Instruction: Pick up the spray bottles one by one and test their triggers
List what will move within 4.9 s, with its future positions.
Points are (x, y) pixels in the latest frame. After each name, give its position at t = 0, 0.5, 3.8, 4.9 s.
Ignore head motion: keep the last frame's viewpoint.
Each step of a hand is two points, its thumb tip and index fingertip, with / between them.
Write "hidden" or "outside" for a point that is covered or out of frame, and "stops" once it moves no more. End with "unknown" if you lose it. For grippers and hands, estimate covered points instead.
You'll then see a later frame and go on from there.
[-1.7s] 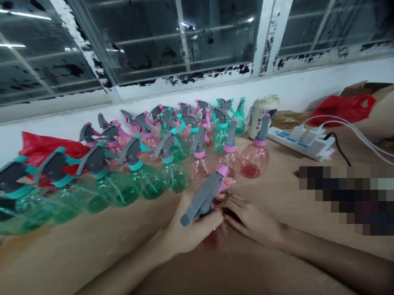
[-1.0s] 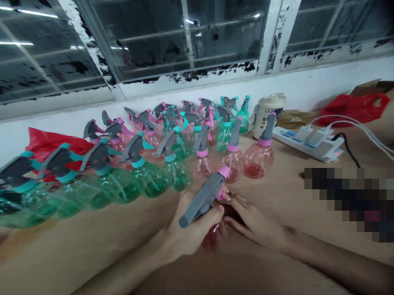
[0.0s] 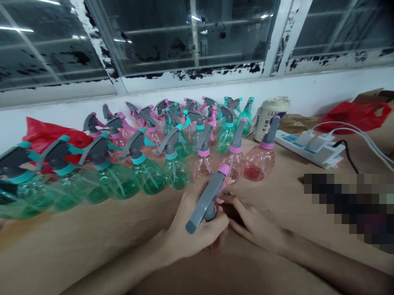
pink spray bottle: (213, 216) (210, 216) (209, 209) (214, 216)
left hand: (216, 211)/(225, 190) (217, 206)/(225, 197) (215, 204)/(219, 194) (219, 204)/(224, 181)
right hand: (228, 218)/(219, 199) (227, 221)/(215, 215) (230, 218)/(221, 199) (234, 234)/(222, 201)

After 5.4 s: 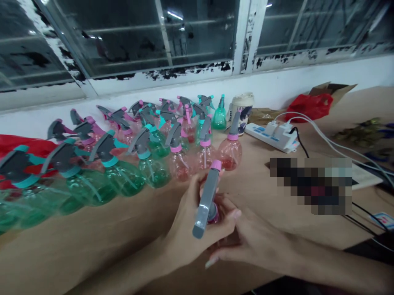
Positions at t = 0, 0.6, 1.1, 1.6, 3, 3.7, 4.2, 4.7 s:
pink spray bottle: (212, 210) (267, 172) (261, 148) (256, 141) (252, 148) stops
left hand: (233, 214)/(218, 175) (220, 195)/(221, 185) (213, 211)/(219, 201) (208, 207)/(214, 199) outside/(39, 285) unknown
right hand: (210, 263)/(203, 205) (268, 190)/(261, 165) (261, 157)/(260, 144) (255, 148)/(256, 137) outside outside outside outside/(100, 222)

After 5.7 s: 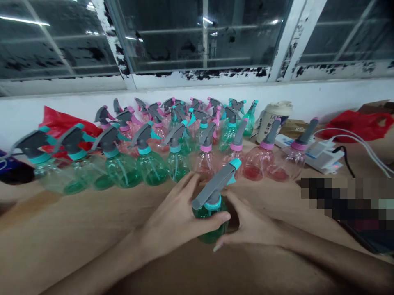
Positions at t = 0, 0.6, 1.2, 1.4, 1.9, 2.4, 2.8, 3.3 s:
green spray bottle: (212, 211) (211, 200) (198, 185) (198, 184) (198, 182) stops
left hand: (225, 214)/(217, 184) (225, 191)/(231, 174) (204, 175)/(210, 165) (202, 178)/(206, 173) (203, 177)/(204, 176) (203, 178)/(206, 176) stops
right hand: (220, 252)/(210, 193) (221, 250)/(204, 190) (226, 205)/(218, 199) (226, 205)/(218, 196) (226, 205)/(218, 197) (227, 206)/(219, 198) (227, 206)/(218, 201) (226, 207)/(217, 202)

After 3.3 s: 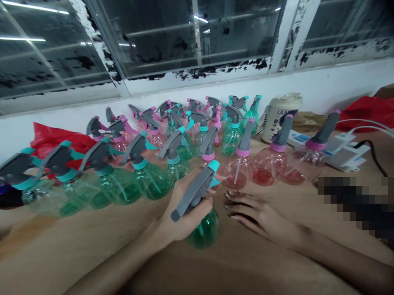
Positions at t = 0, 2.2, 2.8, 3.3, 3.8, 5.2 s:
left hand: (208, 198)/(214, 194) (214, 191)/(222, 181) (211, 188)/(215, 189) (212, 194)/(210, 196) (215, 195)/(217, 181) (217, 195)/(215, 195)

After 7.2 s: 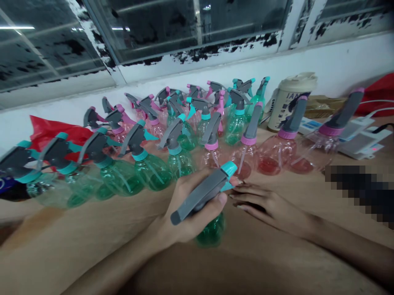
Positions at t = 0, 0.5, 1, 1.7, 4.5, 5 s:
green spray bottle: (208, 212) (214, 218) (218, 218) (217, 222) (19, 194) (19, 194)
green spray bottle: (41, 184) (41, 184) (41, 184) (41, 184) outside outside
left hand: (225, 196)/(231, 192) (229, 202)/(240, 191) (242, 212)/(234, 182) (225, 227)/(221, 211) unknown
right hand: (243, 209)/(231, 203) (243, 209)/(231, 206) (244, 209)/(230, 201) (243, 208)/(230, 201) outside unknown

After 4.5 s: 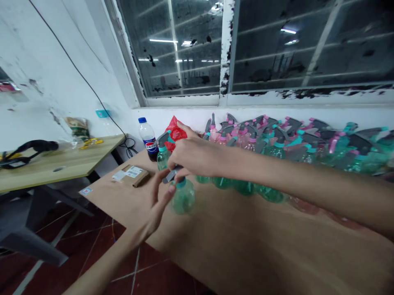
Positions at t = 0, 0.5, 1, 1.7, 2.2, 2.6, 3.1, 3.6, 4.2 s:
green spray bottle: (182, 192) outside outside (318, 219) (313, 217) stops

